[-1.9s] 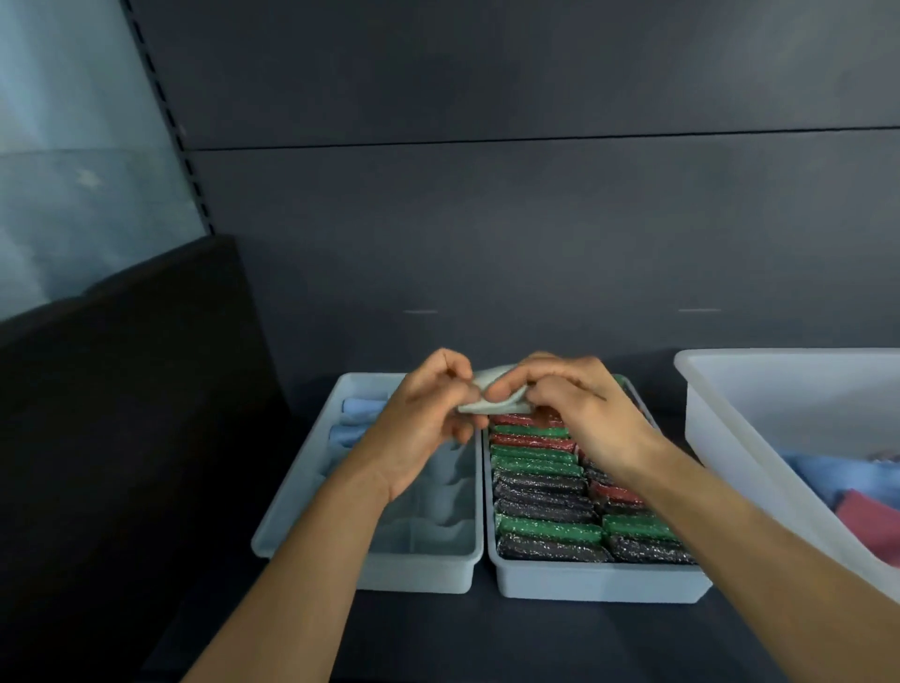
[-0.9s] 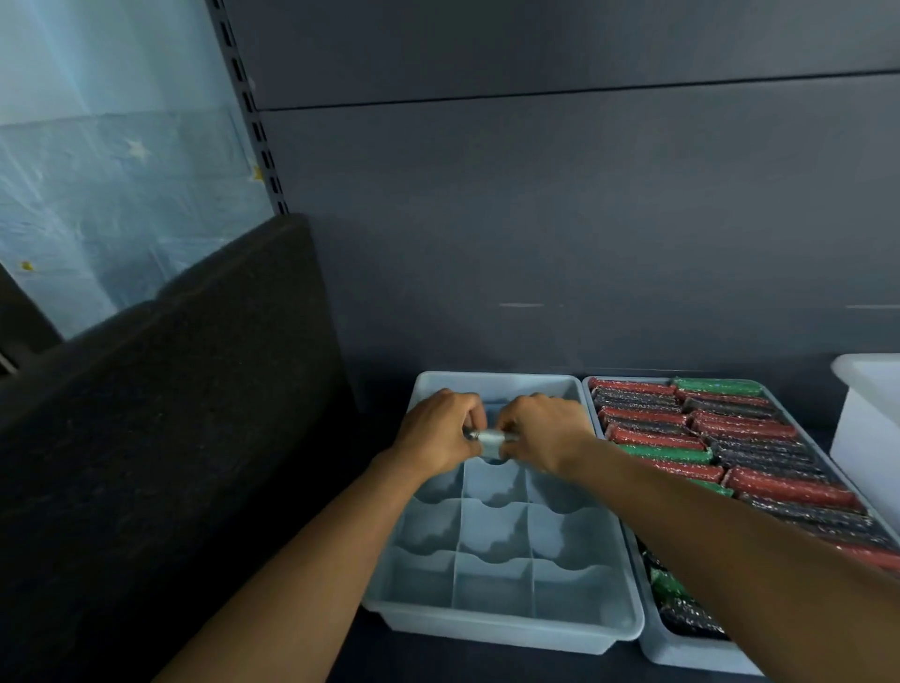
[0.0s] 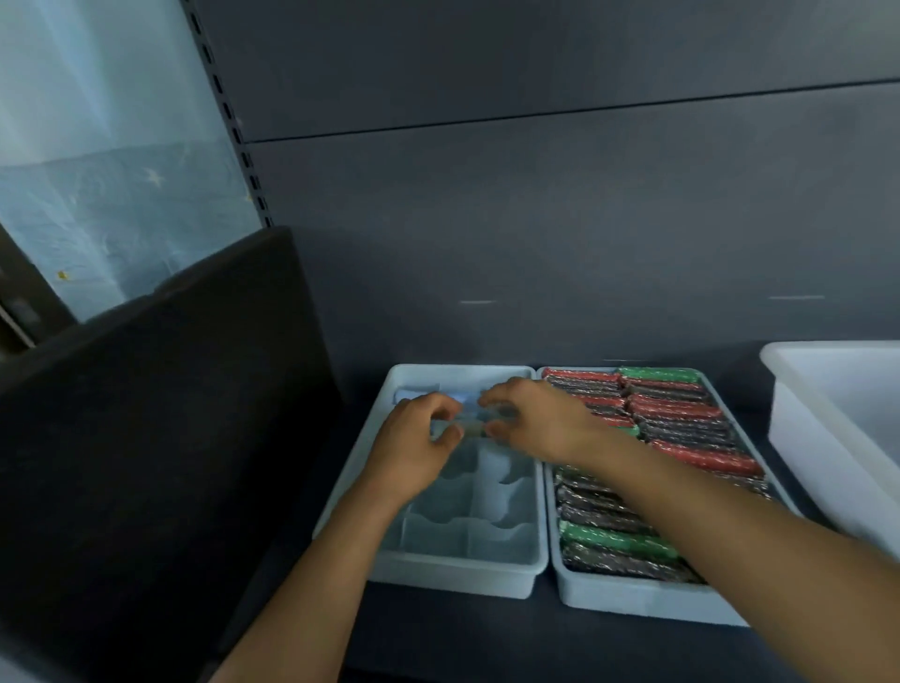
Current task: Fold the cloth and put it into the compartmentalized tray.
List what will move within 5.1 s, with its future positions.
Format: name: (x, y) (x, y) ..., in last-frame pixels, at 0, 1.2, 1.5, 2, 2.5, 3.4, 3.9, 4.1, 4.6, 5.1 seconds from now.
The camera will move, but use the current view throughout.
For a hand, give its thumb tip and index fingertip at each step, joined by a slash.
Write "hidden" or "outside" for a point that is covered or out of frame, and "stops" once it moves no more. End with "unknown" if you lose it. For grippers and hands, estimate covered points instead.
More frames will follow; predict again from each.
bright pink cloth: hidden outside outside (763, 379) (726, 356) (625, 426) (631, 400) (631, 422) (589, 418) (504, 396)
left hand: (456, 428)/(460, 412) outside (861, 346)/(866, 346) (641, 310)/(729, 371) (741, 400)/(721, 376) (603, 368)/(619, 374) (617, 367)/(615, 376) (596, 376)/(621, 379) (575, 398)/(583, 391) (474, 387)/(495, 388)
right hand: (485, 426)/(477, 397) outside outside/(898, 305) (753, 308)/(775, 312) (733, 253)/(739, 272) (665, 427)/(603, 386) (643, 370)/(615, 371) (645, 381)/(624, 379) (636, 369)/(598, 369) (530, 396)/(501, 383)

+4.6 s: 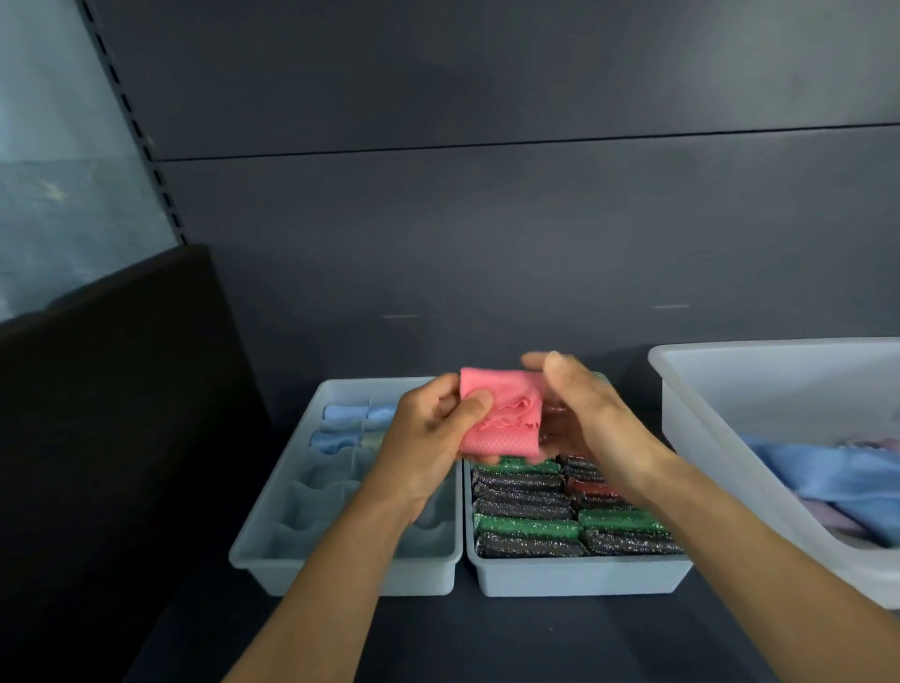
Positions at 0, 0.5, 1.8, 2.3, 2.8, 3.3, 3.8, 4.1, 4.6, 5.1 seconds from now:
bright pink cloth: (501, 413) (428, 397) (419, 435) (427, 436) stops
light blue cloth: (830, 470) (830, 470) (830, 470) (830, 470) (830, 470) (870, 472) outside (843, 359) (660, 392) (593, 396)
left hand: (490, 396)/(498, 390) (401, 391)/(418, 390) (381, 448)/(389, 419) (412, 438)/(415, 416) (733, 459)/(723, 418) (809, 480)/(744, 413) (764, 309)/(749, 317) (632, 267)/(662, 292) (587, 322)/(599, 327) (521, 304)/(541, 343)
right hand: (537, 365)/(510, 369) (452, 397)/(423, 385) (419, 421)/(423, 406) (432, 433)/(422, 411) (742, 426)/(725, 418) (815, 455)/(800, 443) (845, 264)/(854, 266) (719, 340)/(704, 338) (594, 284)/(598, 286) (580, 282)/(566, 317)

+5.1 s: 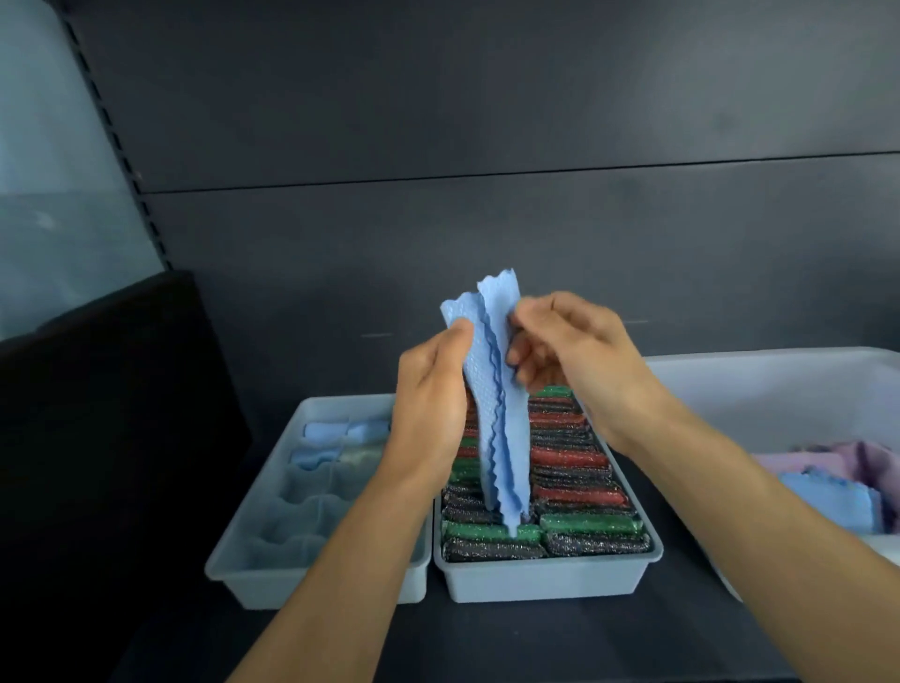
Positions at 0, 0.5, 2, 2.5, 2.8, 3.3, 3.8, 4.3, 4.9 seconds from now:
light blue cloth: (496, 394) (508, 400) (512, 356) (480, 424) (492, 396) (478, 406) (441, 430) (341, 432) (280, 438)
left hand: (469, 321)/(491, 356) (483, 335)/(520, 354) (500, 373)/(528, 393) (469, 383)/(489, 395) (436, 356)/(486, 376) (469, 387)/(475, 383) (443, 414)/(454, 413) (348, 431)/(358, 419) (275, 452)/(299, 425)
right hand: (519, 301)/(511, 332) (508, 341)/(527, 349) (512, 278)/(508, 258) (496, 507)/(470, 423) (498, 390)/(495, 381) (497, 394)/(477, 384) (487, 398)/(450, 398) (379, 431)/(359, 415) (301, 457)/(303, 441)

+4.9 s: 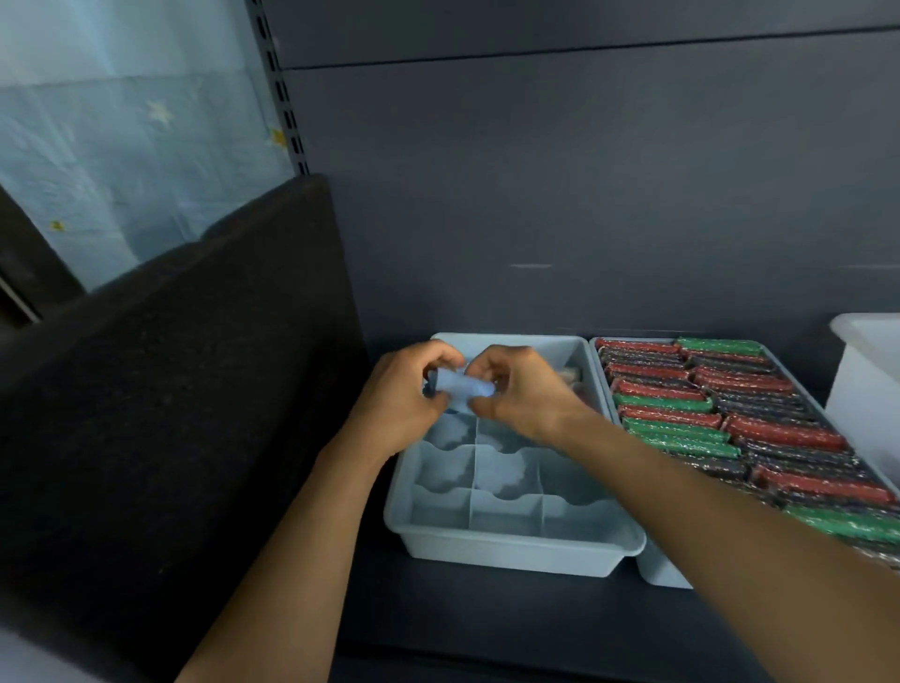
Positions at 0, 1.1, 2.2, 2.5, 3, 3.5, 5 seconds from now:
light blue cloth: (460, 384) hidden (465, 432) stops
light blue cloth: hidden hidden outside outside outside (848, 369) (898, 380)
left hand: (437, 395)/(467, 368) (553, 425)/(559, 382) outside outside (738, 322)/(692, 287) (669, 347)/(685, 328) outside/(850, 347)
right hand: (468, 404)/(468, 387) (589, 445)/(562, 415) outside outside outside outside outside/(874, 272)

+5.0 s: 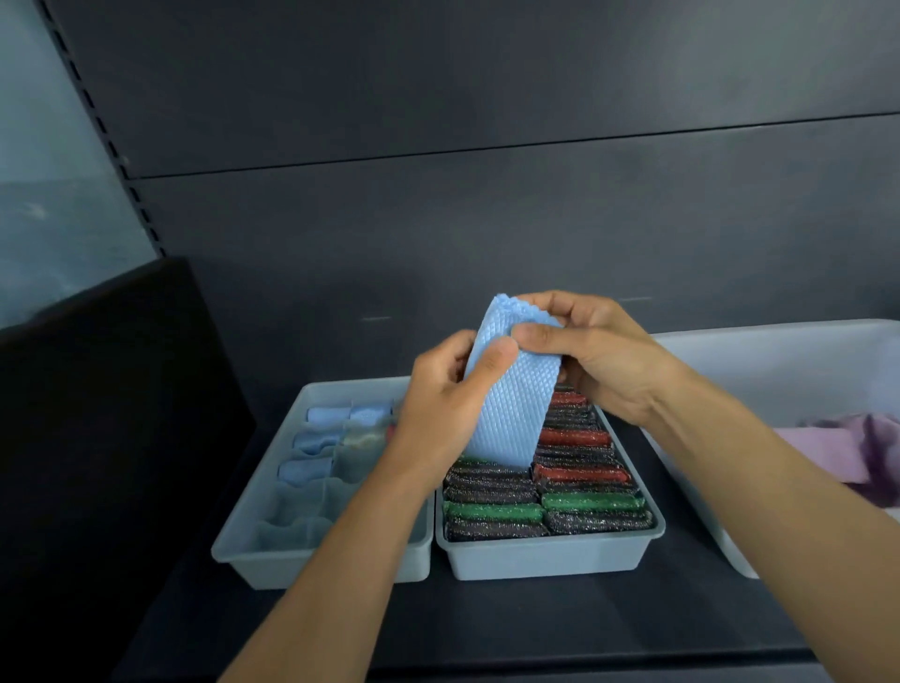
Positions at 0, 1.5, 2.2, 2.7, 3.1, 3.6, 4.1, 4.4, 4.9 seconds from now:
light blue cloth: (512, 380) (333, 402) (353, 459) (349, 466) (362, 465) stops
lilac cloth: (824, 452) (824, 452) (824, 452) (824, 452) (824, 452) (824, 452) (795, 425) (730, 343) (609, 361)
left hand: (515, 338)/(510, 362) (297, 388)/(323, 392) (337, 463)/(343, 452) (328, 473)/(337, 446) (534, 411)/(534, 390) (746, 446)/(735, 438) (720, 417)/(714, 386) (695, 343)/(712, 316) (581, 297)/(601, 307)
right hand: (512, 333)/(505, 309) (360, 378)/(331, 390) (364, 456)/(366, 446) (362, 462)/(368, 459) (538, 389)/(533, 385) (808, 464)/(756, 403) (772, 399)/(793, 401) (728, 302)/(729, 301) (594, 327)/(614, 318)

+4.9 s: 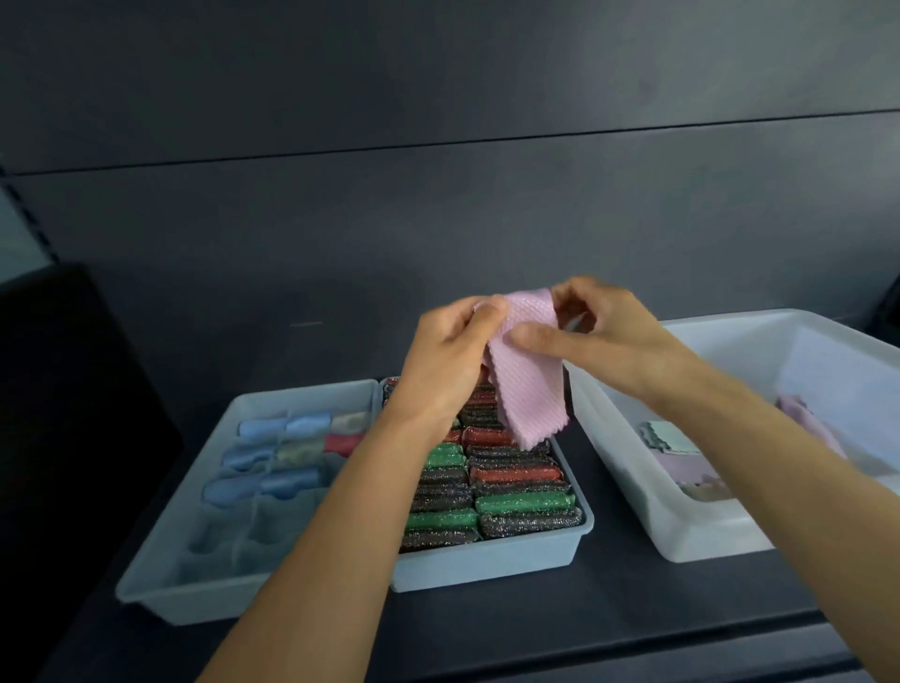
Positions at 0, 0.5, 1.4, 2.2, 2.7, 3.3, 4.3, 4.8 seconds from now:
lilac cloth: (526, 366) (496, 355) (443, 346) (309, 406) (291, 459) (330, 476) (356, 474) (356, 474)
left hand: (501, 301)/(521, 311) (491, 374)/(488, 379) (448, 356)/(444, 348) (309, 415)/(317, 385) (279, 466)/(291, 445) (284, 476)/(294, 465) (572, 455)/(559, 412) (594, 452)/(581, 419)
right hand: (513, 332)/(536, 321) (494, 338)/(490, 336) (452, 388)/(434, 363) (335, 402)/(318, 402) (301, 467)/(305, 450) (331, 473)/(333, 444) (661, 404)/(645, 400) (675, 416)/(676, 417)

